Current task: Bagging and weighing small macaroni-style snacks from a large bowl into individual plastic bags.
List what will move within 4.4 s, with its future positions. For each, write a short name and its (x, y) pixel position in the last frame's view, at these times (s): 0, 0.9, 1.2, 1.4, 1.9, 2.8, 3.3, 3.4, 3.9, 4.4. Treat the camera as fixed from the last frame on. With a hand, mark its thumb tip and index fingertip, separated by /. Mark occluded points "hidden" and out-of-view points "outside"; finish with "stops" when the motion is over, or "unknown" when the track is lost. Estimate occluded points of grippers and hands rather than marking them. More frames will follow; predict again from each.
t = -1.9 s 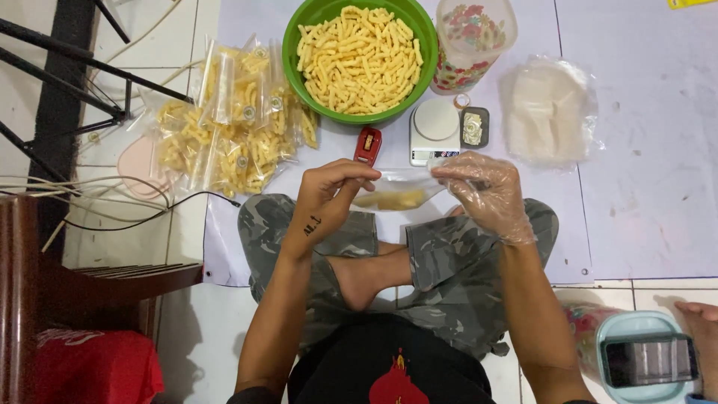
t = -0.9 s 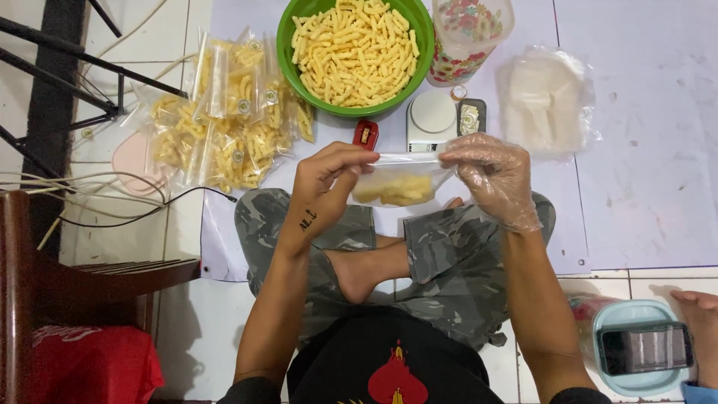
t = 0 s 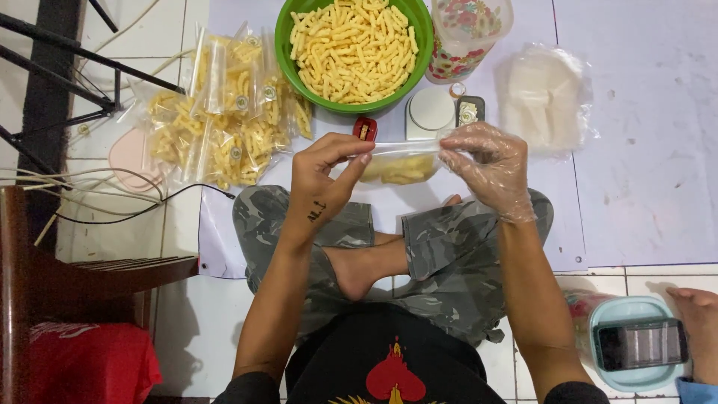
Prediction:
clear plastic bag filled with yellow snacks: (399, 165) (397, 169) (396, 177) (397, 170) (394, 181) (407, 189) (419, 235) (424, 247) (401, 281) (400, 203)
left hand: (367, 154)/(374, 140) (357, 144)/(365, 133) (352, 142)/(365, 141) (352, 150)/(370, 143) (368, 155)/(375, 152) (386, 163)/(391, 167) (409, 203)/(408, 205) (416, 225)/(414, 218) (387, 259)/(371, 256) (382, 164)/(391, 164)
right hand: (440, 152)/(443, 141) (437, 148)/(440, 136) (437, 155)/(439, 150) (443, 154)/(440, 150) (427, 172)/(430, 158) (437, 175)/(432, 170) (447, 218)/(441, 209) (454, 227)/(447, 220) (453, 267)/(445, 258) (416, 189)/(410, 189)

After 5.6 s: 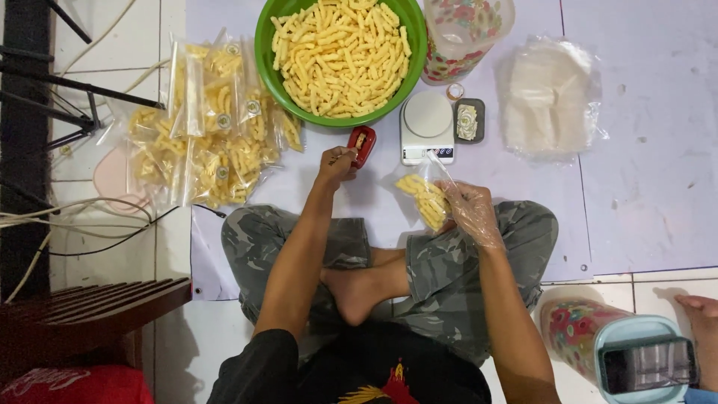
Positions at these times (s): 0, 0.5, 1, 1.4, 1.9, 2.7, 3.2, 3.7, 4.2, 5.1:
clear plastic bag filled with yellow snacks: (426, 195) (426, 195) (424, 193) (424, 193) (418, 192) (416, 208) (417, 206) (414, 218) (418, 223) (371, 201)
left hand: (354, 151)/(355, 155) (351, 148)/(354, 151) (353, 151)/(350, 158) (351, 152)/(345, 159) (353, 160)/(353, 166) (401, 179)/(402, 181) (395, 172)/(393, 168) (409, 194)/(407, 178) (417, 197)/(400, 173) (352, 199)/(352, 200)
right hand: (444, 183)/(437, 186) (446, 185)/(438, 188) (444, 183)/(436, 185) (441, 185)/(432, 188) (438, 180)/(430, 183) (429, 198)/(420, 202) (443, 202)/(434, 189) (427, 209)/(415, 200) (436, 213)/(419, 197) (439, 211)/(445, 175)

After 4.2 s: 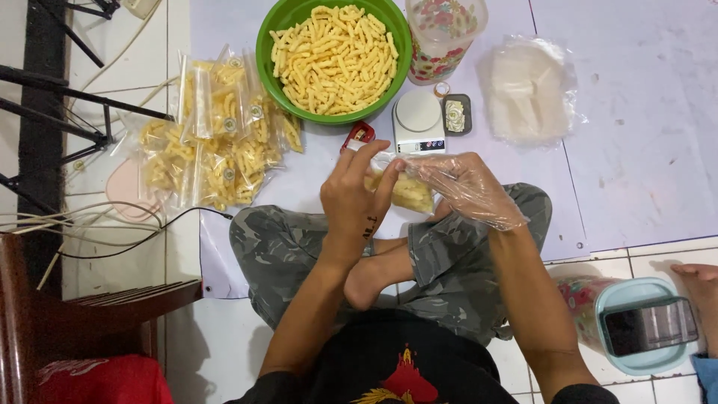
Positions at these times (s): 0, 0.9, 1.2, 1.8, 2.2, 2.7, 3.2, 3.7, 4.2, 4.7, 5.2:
clear plastic bag filled with yellow snacks: (406, 189) (364, 185) (247, 169) (209, 91) (209, 91) (220, 100) stops
left hand: (403, 162)/(386, 142) (347, 184)/(347, 185) (233, 179)/(235, 180) (191, 91)/(197, 104) (211, 94)/(207, 101) (394, 192)/(375, 170) (438, 215)/(432, 216) (446, 211)/(426, 203) (449, 215)/(447, 213) (468, 243)/(447, 224) (473, 203)/(472, 198)
right hand: (422, 179)/(406, 167) (426, 180)/(427, 146) (444, 205)/(438, 162) (426, 183)/(393, 168) (426, 190)/(399, 178) (430, 142)/(412, 122) (449, 122)/(421, 116) (513, 125)/(463, 92) (552, 142)/(505, 98) (477, 129)/(469, 170) (463, 126)/(461, 165)

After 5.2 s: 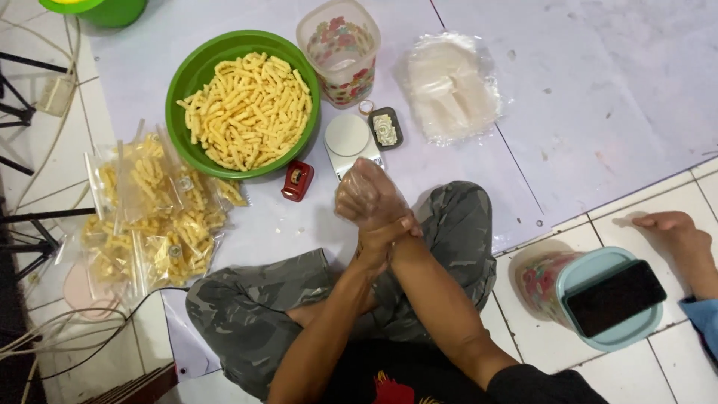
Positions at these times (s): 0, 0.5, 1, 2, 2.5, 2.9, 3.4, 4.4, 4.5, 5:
clear plastic bag: hidden hidden hidden (450, 86) (450, 91) (496, 39) (417, 199) (352, 219) (347, 238) (318, 244)
left hand: (408, 223)/(409, 217) (410, 234)/(406, 223) (406, 221)/(398, 219) (272, 266)/(274, 253) (285, 265)/(289, 250) (256, 246)/(261, 236) (368, 219)/(371, 174) (313, 240)/(316, 236) (309, 238)/(307, 240) (346, 249)/(328, 258)
right hand: (373, 153)/(383, 191) (386, 158)/(341, 164) (405, 128)/(397, 169) (437, 126)/(461, 102) (457, 111)/(462, 107) (541, 38)/(526, 61) (458, 173)/(432, 167) (413, 187)/(414, 186) (395, 205)/(429, 164) (331, 286)/(325, 256)

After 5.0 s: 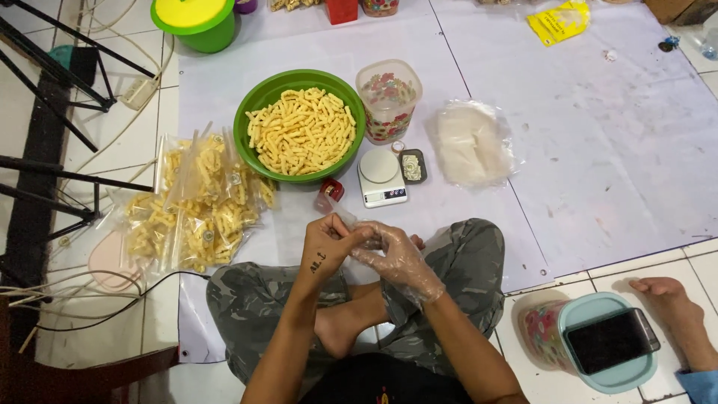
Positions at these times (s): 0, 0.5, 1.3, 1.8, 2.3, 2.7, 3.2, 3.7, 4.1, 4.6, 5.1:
clear plastic bag: (346, 222) (358, 239) (352, 227) (351, 241) (327, 237) (265, 251) (274, 252) (241, 204) (278, 111) (294, 116) (294, 125)
handful of yellow snacks: hidden hidden hidden hidden hidden hidden hidden (317, 135) (326, 123) (305, 117) (298, 127)
left hand: (367, 232)/(350, 239) (339, 240)/(331, 242) (339, 249)/(339, 229) (336, 247)/(340, 238) (306, 241)/(308, 227) (257, 272)/(268, 251) (265, 280)/(274, 262) (233, 217)/(226, 191) (274, 119)/(273, 95) (284, 126)/(276, 103) (275, 125)/(271, 103)
right hand: (352, 256)/(350, 232) (377, 239)/(376, 233) (370, 218)/(368, 228) (357, 232)/(359, 239) (346, 232)/(336, 206) (300, 151)/(294, 146) (267, 145)/(243, 129) (322, 141)/(319, 133) (322, 113)/(323, 112) (303, 109)/(304, 109) (306, 125)/(295, 116)

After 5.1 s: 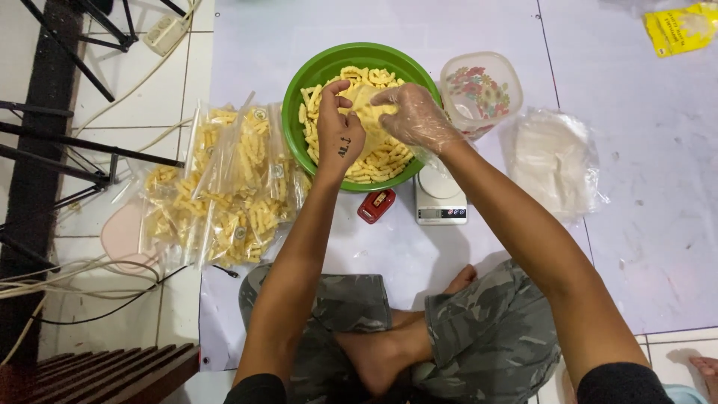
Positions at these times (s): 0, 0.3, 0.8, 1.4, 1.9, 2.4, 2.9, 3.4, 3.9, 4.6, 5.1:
clear plastic bag: (370, 116) (384, 133) (428, 234) (424, 302) (415, 299) (401, 287) (378, 204) (341, 178) (334, 170) (330, 155) (353, 149)
handful of yellow snacks: (376, 119) (382, 156) (392, 224) (406, 317) (405, 320) (388, 314) (363, 220) (326, 195) (325, 189) (321, 182) (342, 182)
handful of yellow snacks: hidden hidden hidden hidden hidden hidden hidden hidden hidden (384, 90) (393, 121)
left hand: (347, 112)/(347, 81) (356, 127)/(360, 82) (407, 261)/(435, 211) (381, 309)/(422, 281) (390, 314)/(403, 286) (356, 277)/(389, 255) (354, 201)/(365, 207) (312, 180)/(321, 183) (310, 178)/(320, 178) (305, 176)/(311, 171) (322, 175)/(331, 168)
right hand: (386, 118)/(373, 102) (379, 123)/(387, 80) (451, 182)/(437, 182) (490, 387)/(486, 403) (498, 403)/(550, 402) (429, 296)/(412, 282) (374, 175)/(372, 166) (369, 103)/(376, 61) (376, 109)/(373, 95) (381, 86)/(395, 95) (397, 118)/(392, 125)

